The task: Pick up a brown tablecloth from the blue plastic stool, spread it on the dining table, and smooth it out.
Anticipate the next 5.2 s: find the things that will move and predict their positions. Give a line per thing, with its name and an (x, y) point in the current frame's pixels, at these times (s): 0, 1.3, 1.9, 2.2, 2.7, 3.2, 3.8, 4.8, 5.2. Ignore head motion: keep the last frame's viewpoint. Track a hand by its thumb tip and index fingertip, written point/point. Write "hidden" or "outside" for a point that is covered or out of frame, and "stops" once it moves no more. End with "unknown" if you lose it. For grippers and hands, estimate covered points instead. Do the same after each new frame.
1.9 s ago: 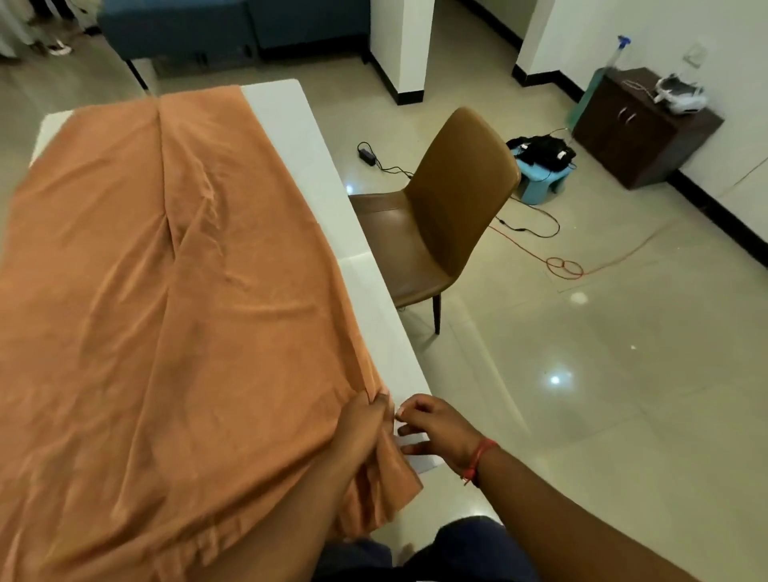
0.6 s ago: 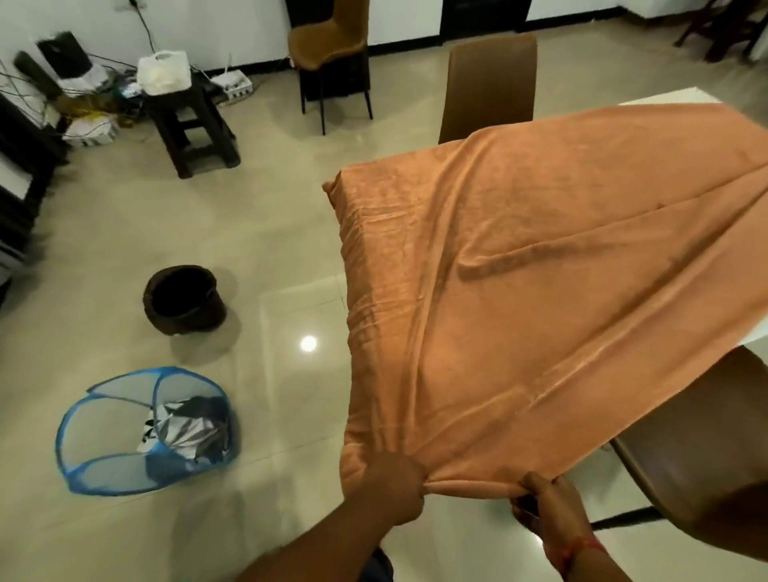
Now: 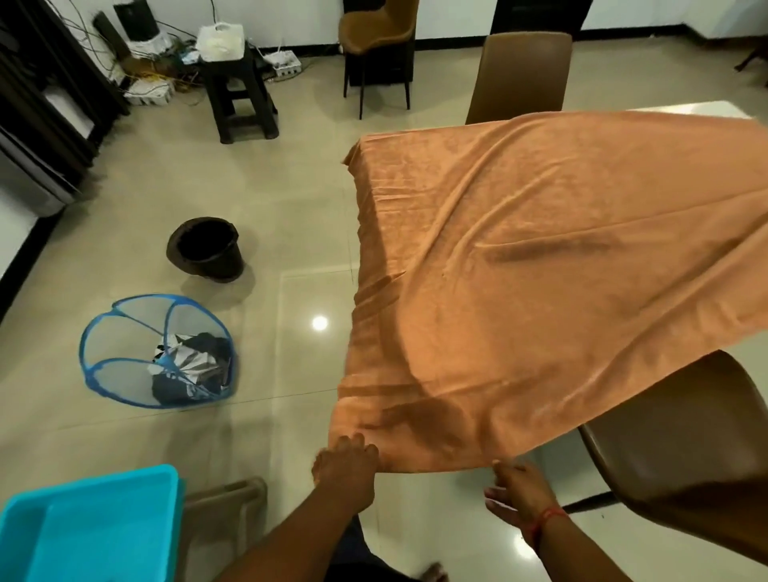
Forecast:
orange-brown tablecloth: (552, 258) (496, 166) (502, 152) (489, 133) (478, 123) (475, 119) (510, 158) (517, 175) (503, 145)
left hand: (356, 485)/(364, 457) (325, 196)/(322, 197) (375, 138)/(366, 145) (371, 131)/(362, 140) (357, 128)/(352, 139) (361, 131)/(367, 130) (388, 194)/(409, 185) (378, 194)/(396, 186) (377, 152)/(393, 145)
right hand: (493, 467)/(494, 472) (410, 209)/(412, 209) (391, 174)/(411, 179) (386, 170)/(397, 172) (367, 156)/(379, 160) (352, 177)/(362, 181) (405, 285)/(431, 299) (422, 309)/(446, 328) (413, 185)/(439, 193)

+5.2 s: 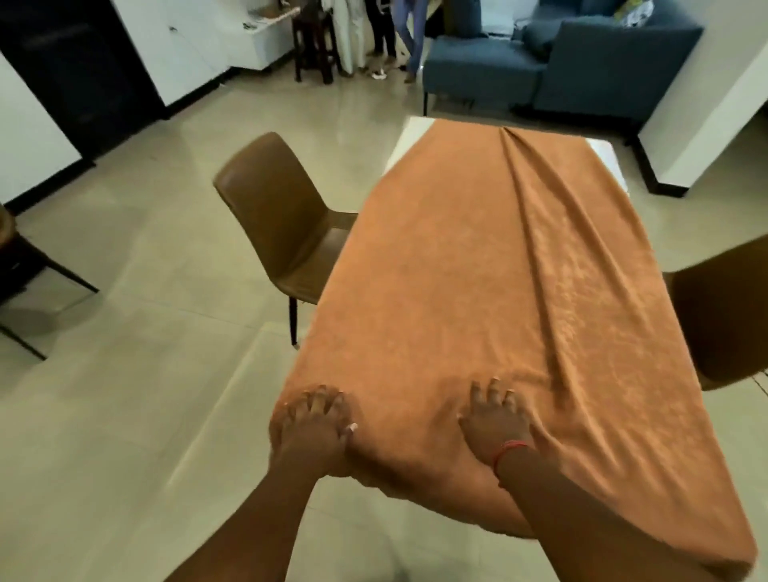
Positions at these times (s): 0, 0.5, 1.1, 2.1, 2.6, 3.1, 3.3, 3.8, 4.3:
orange-brown tablecloth: (504, 288) (430, 176) stops
left hand: (351, 421)/(339, 388) (88, 386)/(94, 364) (61, 259)/(61, 260) (145, 120)/(144, 111) (226, 78)/(229, 72) (317, 64)/(325, 61) (351, 64)/(359, 62) (437, 61)/(450, 67) (508, 79)/(526, 86)
right hand: (463, 408)/(477, 379) (161, 375)/(185, 345) (100, 265)/(125, 249) (159, 116)/(187, 120) (241, 83)/(262, 84) (324, 68)/(344, 76) (356, 66)/(376, 78) (440, 76)/(458, 86) (501, 96)/(514, 110)

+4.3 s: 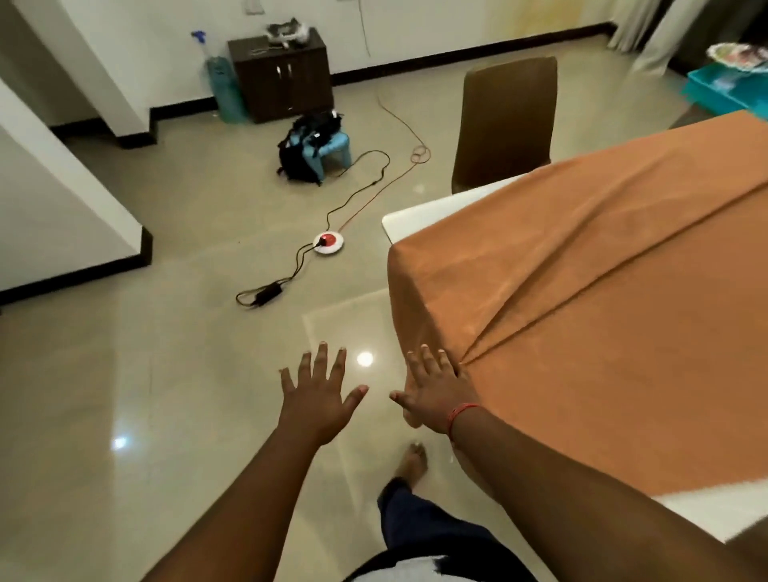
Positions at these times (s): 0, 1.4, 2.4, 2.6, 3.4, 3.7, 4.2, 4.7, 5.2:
orange-brown tablecloth: (624, 318) (602, 225) (615, 250) (611, 241) (638, 291) (637, 298) (670, 331) (718, 367) (702, 339)
left hand: (363, 383)/(341, 345) (432, 195)/(432, 222) (428, 226)/(436, 228) (446, 255)/(464, 267) (530, 443)/(539, 413) (565, 496)/(566, 479) (598, 568)/(606, 563) outside (568, 524)/(566, 503)
right hand: (393, 387)/(413, 347) (449, 227)/(449, 239) (457, 290)/(479, 296) (477, 303)/(496, 313) (610, 491)/(599, 472) (651, 550)/(646, 536) outside outside outside

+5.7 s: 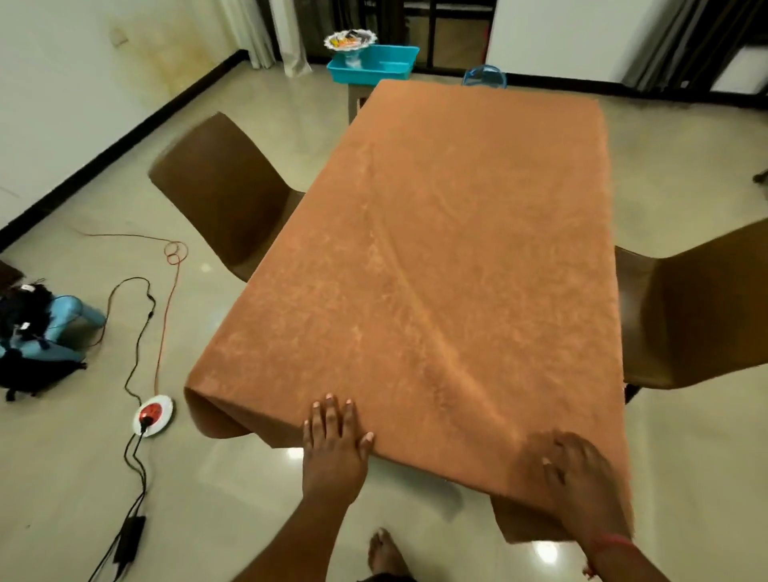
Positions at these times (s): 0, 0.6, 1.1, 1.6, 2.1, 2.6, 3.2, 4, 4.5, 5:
orange-brown tablecloth: (456, 258) (445, 265) (435, 274) (422, 265) stops
left hand: (366, 432)/(344, 406) (320, 457)/(315, 423) (242, 426)/(250, 393) (231, 437)/(238, 397) (399, 531)/(389, 470) (474, 542)/(457, 471) (313, 481)/(298, 432) (182, 406)/(195, 370) (167, 398)/(193, 379) (100, 244)/(113, 228)
right hand: (545, 462)/(554, 445) (522, 487)/(541, 461) (468, 512)/(489, 483) (421, 525)/(452, 492) (544, 571)/(576, 526) outside/(621, 552) (404, 507)/(433, 461) (205, 402)/(229, 370) (186, 315)/(200, 295) (125, 242)/(146, 226)

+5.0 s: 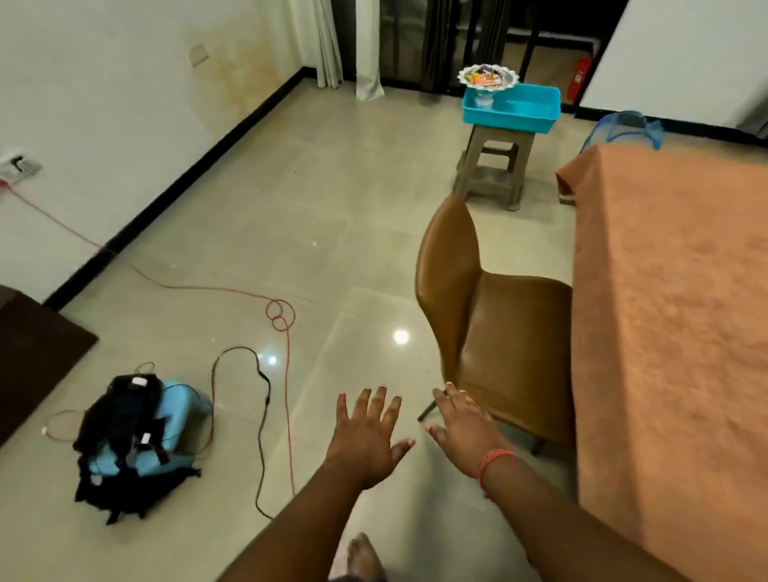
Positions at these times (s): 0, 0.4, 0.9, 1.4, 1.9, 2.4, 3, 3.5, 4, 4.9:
orange-brown tablecloth: (684, 336) (684, 336) (684, 336) (684, 336) (684, 336) (684, 336) (684, 336) (684, 336) (684, 336) (713, 356)
left hand: (412, 437)/(397, 392) (335, 310)/(320, 283) (288, 197)/(272, 182) (322, 126)/(320, 113) (413, 78)/(410, 72) (500, 59)/(504, 59) (632, 77)/(646, 84) (713, 124)/(740, 137) (744, 163)/(752, 185) outside
right hand: (427, 420)/(434, 384) (347, 311)/(358, 283) (308, 194)/(322, 177) (342, 127)/(362, 119) (428, 83)/(443, 80) (509, 70)/(529, 71) (637, 92)/(662, 105) (697, 145)/(706, 166) (688, 161)/(673, 184) (729, 172)/(710, 186)

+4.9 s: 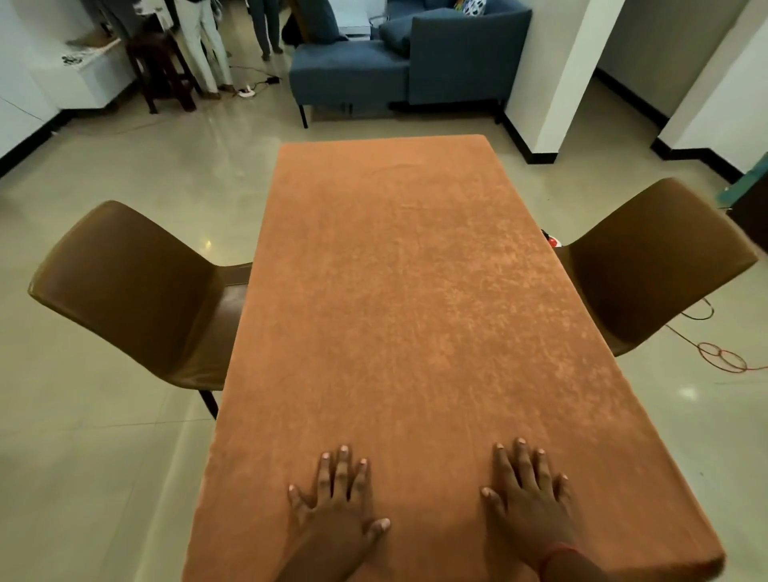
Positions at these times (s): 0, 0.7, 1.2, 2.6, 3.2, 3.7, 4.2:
left hand: (390, 518)/(368, 459) (393, 579)/(363, 506) outside/(359, 523) outside outside/(212, 541) outside/(196, 577) outside
right hand: (486, 483)/(500, 443) (498, 541)/(513, 490) (504, 558)/(514, 504) outside/(505, 524) (307, 540)/(314, 488) (211, 542)/(231, 494) (196, 523)/(222, 484)

